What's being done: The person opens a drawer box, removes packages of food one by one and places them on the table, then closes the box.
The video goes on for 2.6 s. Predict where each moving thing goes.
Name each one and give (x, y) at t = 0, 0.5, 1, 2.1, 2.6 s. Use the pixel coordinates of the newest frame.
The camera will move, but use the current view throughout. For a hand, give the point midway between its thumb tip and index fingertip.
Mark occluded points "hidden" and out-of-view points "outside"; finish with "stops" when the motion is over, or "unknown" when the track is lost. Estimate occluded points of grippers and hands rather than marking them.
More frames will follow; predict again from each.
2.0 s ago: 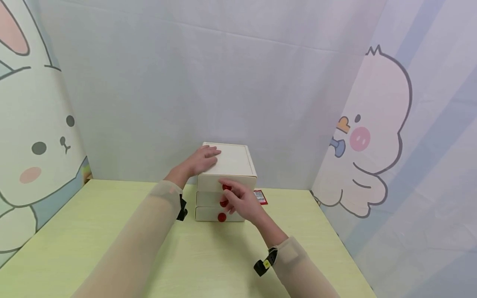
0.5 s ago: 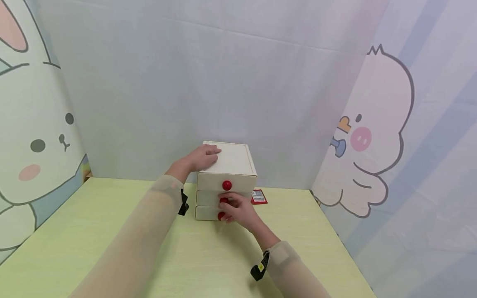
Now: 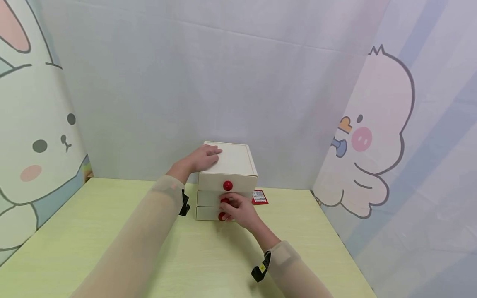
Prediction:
white drawer with red knob: (220, 199) (220, 201) (221, 202) (223, 207) (223, 209)
right hand: (219, 205) (219, 207) (218, 213) (219, 219) (218, 223)

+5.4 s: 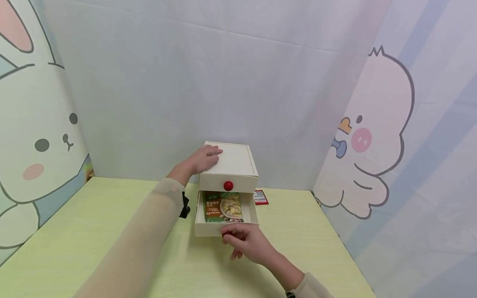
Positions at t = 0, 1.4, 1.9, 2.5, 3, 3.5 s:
right hand: (220, 241) (221, 253) (221, 260) (220, 263) (220, 263) (220, 270)

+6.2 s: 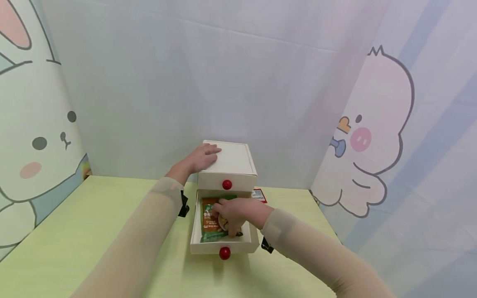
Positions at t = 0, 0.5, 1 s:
right hand: (221, 230) (223, 227) (230, 229)

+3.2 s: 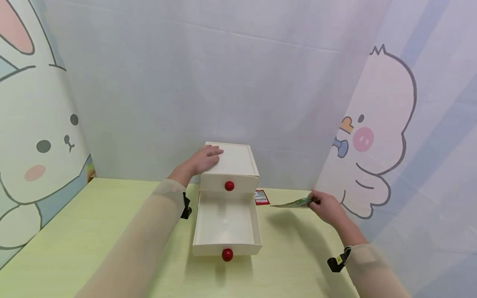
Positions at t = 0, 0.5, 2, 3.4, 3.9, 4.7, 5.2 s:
green and brown food packet: (294, 204) (297, 218) (286, 205) (282, 198) stops
right hand: (311, 206) (309, 228) (286, 215) (282, 207) (283, 208) (272, 194) (249, 214)

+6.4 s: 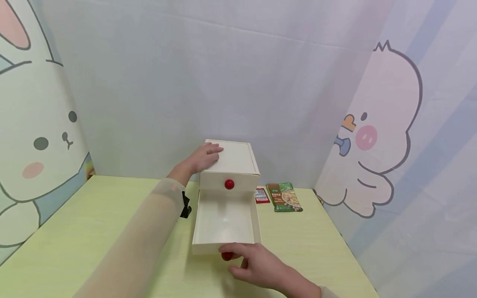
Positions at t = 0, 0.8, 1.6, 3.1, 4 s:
white drawer with red knob: (227, 223) (228, 219) (227, 214) (226, 210) (226, 204)
right hand: (223, 267) (224, 252) (223, 241) (221, 232) (221, 220)

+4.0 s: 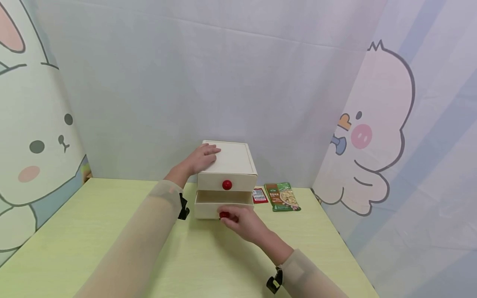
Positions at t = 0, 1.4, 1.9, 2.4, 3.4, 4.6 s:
right hand: (219, 221) (218, 208) (218, 206) (218, 214) (217, 222) (216, 222)

